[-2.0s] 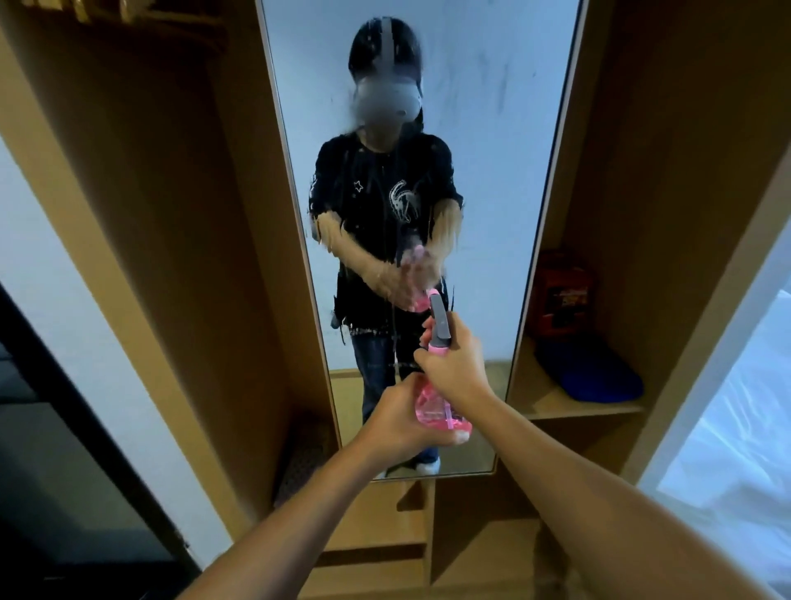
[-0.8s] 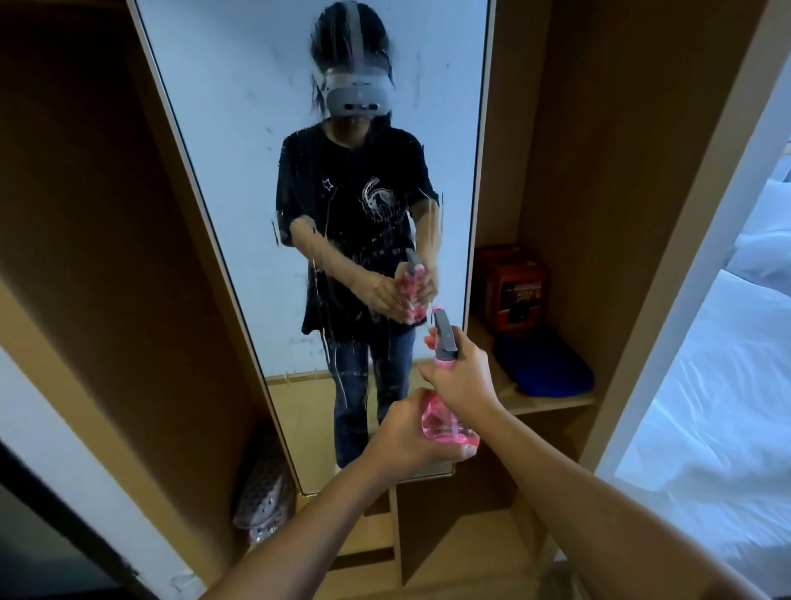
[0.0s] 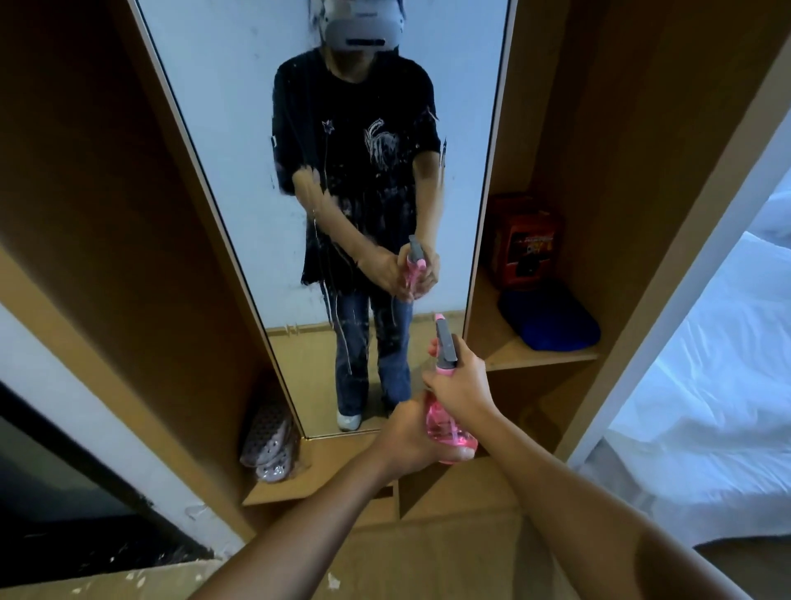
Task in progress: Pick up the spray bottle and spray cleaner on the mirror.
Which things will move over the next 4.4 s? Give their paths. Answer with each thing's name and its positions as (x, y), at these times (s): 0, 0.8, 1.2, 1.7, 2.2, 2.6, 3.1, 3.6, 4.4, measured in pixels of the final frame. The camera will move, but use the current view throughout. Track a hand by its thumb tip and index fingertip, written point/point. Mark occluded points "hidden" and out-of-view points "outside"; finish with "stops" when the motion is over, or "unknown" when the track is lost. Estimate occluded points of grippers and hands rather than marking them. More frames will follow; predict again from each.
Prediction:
pink spray bottle: (444, 408) (387, 435) (338, 440) (310, 448) (354, 475) (396, 483) (427, 498) (412, 509) (327, 518)
left hand: (473, 449)/(469, 414) (417, 472)/(411, 436) (369, 472)/(358, 426) (334, 483)/(333, 445) (376, 514)/(376, 462) (422, 521)/(419, 481) (450, 526)/(447, 494) (435, 538)/(430, 501) (347, 524)/(345, 507)
right hand: (424, 367)/(432, 343) (369, 400)/(368, 379) (318, 406)/(320, 373) (294, 412)/(295, 393) (345, 436)/(348, 415) (382, 441)/(387, 419) (414, 460)/(417, 442) (396, 475)/(399, 454) (307, 486)/(309, 460)

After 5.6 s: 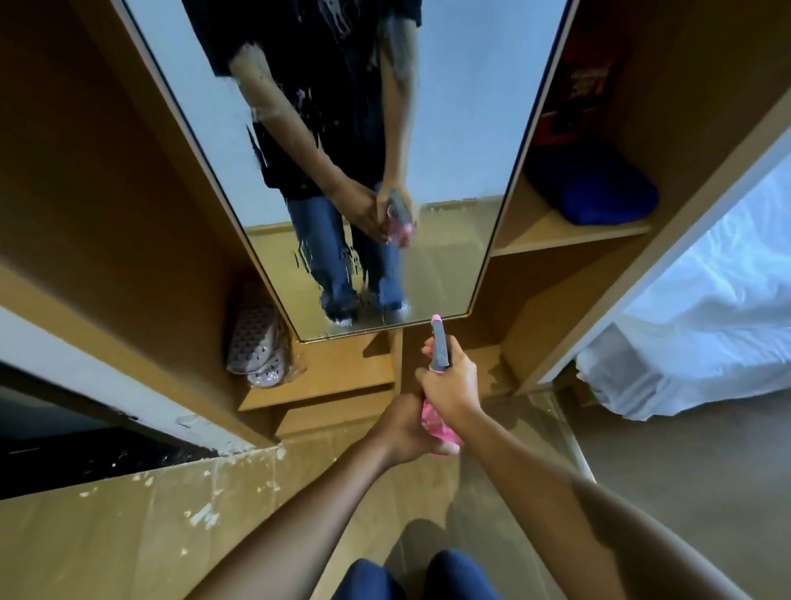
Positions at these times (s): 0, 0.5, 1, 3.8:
pink spray bottle: (436, 412) (481, 340) (612, 234) (518, 131)
left hand: (459, 448)/(456, 420) (514, 397)/(508, 313) (644, 298)/(601, 223) (528, 169)/(514, 166)
right hand: (420, 370)/(425, 345) (453, 291)/(454, 248) (605, 198)/(623, 172) (574, 147)/(565, 146)

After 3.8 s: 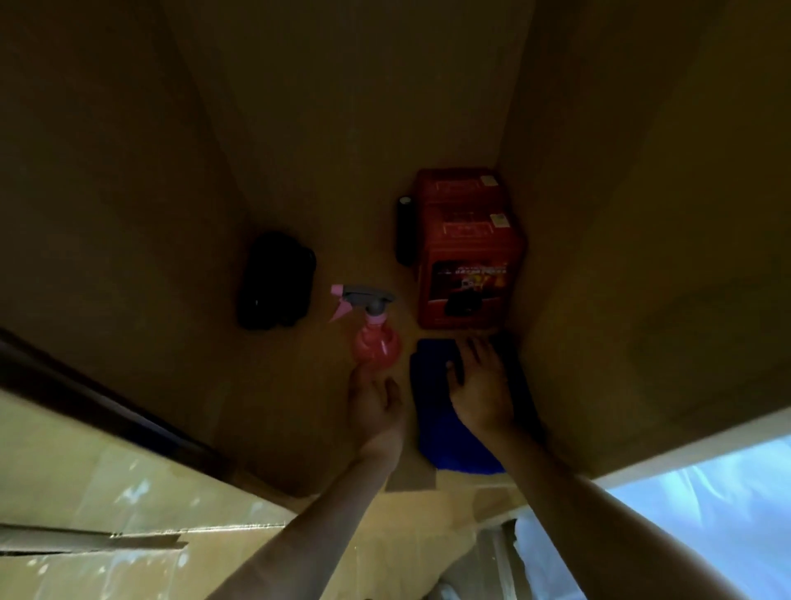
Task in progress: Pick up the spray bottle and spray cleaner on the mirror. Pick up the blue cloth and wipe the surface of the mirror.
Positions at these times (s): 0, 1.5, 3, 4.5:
blue cloth: (463, 403) (463, 403) (424, 451) hidden
left hand: (386, 381)/(379, 366) (417, 446)/(405, 405) (388, 413)/(390, 411) unknown
right hand: (451, 358)/(458, 336) (427, 441)/(462, 399) (448, 421)/(449, 402) unknown

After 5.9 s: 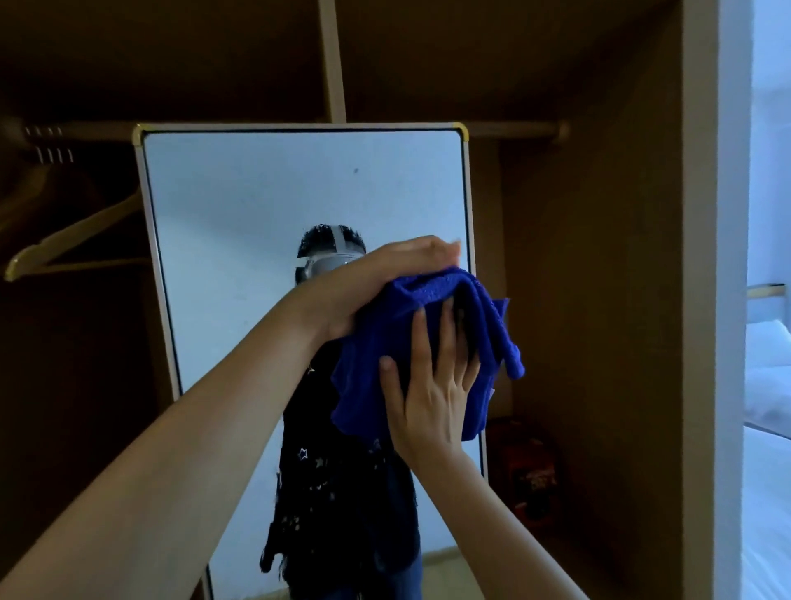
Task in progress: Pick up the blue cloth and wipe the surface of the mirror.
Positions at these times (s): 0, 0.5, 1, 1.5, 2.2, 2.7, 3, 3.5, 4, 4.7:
blue cloth: (423, 356) (408, 322) (406, 318) (403, 279) (397, 277) (413, 255) (382, 218) (342, 308) (339, 251) (284, 212)
left hand: (463, 248)/(460, 281) (383, 233)/(390, 229) (171, 282)/(144, 237) unknown
right hand: (391, 348)/(423, 297) (367, 310)/(379, 261) (364, 310)/(376, 261) (357, 269)/(366, 218) (351, 268)/(358, 217) (365, 244)/(378, 194) (335, 206)/(339, 153) (294, 305)/(291, 254) (291, 240)/(298, 188) (225, 200)/(233, 142)

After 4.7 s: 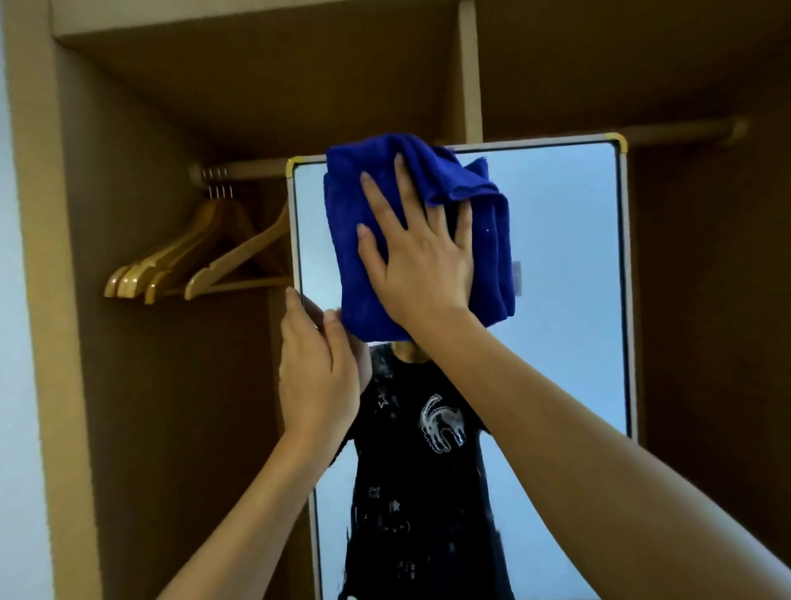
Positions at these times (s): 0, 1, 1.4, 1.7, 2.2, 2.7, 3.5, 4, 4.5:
blue cloth: (418, 238) (377, 368) (378, 264) (387, 386) (395, 328) (397, 481) (393, 477) (445, 532) (558, 469)
left hand: (332, 307)/(292, 279) (268, 294)/(310, 296) (272, 293)/(307, 288) (266, 296)/(307, 294) (270, 309)/(328, 326) (285, 359)/(325, 376) (278, 362)/(314, 368) (320, 374)/(315, 370) (307, 386)/(300, 367)
right hand: (364, 228)/(375, 171) (322, 365)/(329, 310) (327, 253)/(340, 197) (330, 381)/(337, 324) (347, 318)/(358, 264) (341, 478)/(344, 419) (343, 472)/(347, 414) (397, 527)/(403, 468) (509, 456)/(522, 403)

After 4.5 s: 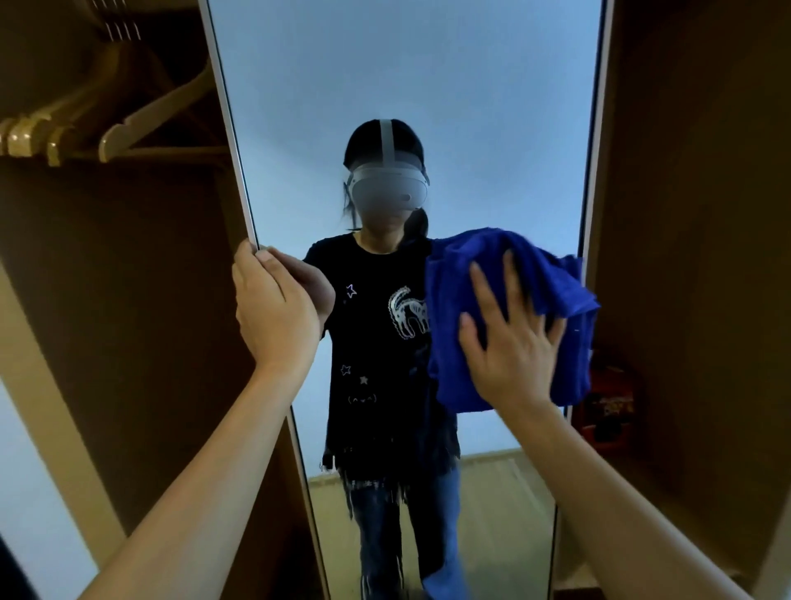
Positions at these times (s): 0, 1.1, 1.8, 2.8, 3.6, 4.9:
blue cloth: (509, 319) (512, 229) (531, 412) (507, 447) (526, 461) (387, 512)
left hand: (258, 250)/(249, 235) (262, 242)/(260, 235) (292, 366)/(285, 351) (304, 376)/(285, 359) (306, 375)/(278, 355) (284, 388)/(286, 357)
right hand: (466, 312)/(481, 262) (462, 218)/(478, 160) (490, 408)/(501, 359) (469, 444)/(474, 396) (486, 455)/(491, 418) (350, 512)/(359, 463)

